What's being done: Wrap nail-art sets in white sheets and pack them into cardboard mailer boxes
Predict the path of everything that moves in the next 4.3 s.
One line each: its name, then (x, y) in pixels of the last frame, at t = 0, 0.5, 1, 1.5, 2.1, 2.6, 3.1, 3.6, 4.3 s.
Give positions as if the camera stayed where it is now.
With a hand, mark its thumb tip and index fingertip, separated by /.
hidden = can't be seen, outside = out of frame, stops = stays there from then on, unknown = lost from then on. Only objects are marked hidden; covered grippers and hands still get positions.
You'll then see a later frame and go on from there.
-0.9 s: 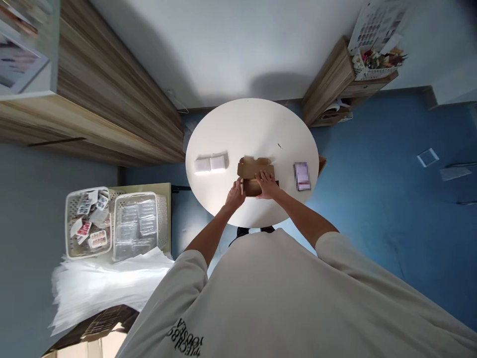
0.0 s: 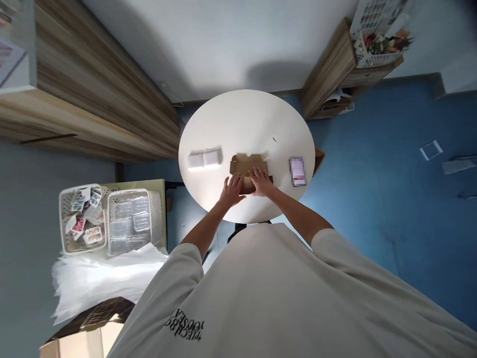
white wrapped nail-art set: (212, 157) (212, 157) (212, 157) (212, 157) (212, 157) (212, 157) (212, 157) (211, 159) (250, 184)
left hand: (244, 193)/(242, 177) (242, 193)/(241, 174) (242, 194)/(242, 173) (244, 194)/(242, 173) (244, 194)/(243, 173) (224, 175)/(224, 164) (213, 159)/(213, 153) (217, 161)/(217, 157) (247, 185)/(246, 183)
right hand: (251, 195)/(249, 172) (268, 186)/(266, 171) (261, 182)/(258, 173) (257, 180)/(261, 184) (255, 183)/(258, 176) (252, 191)/(252, 172) stops

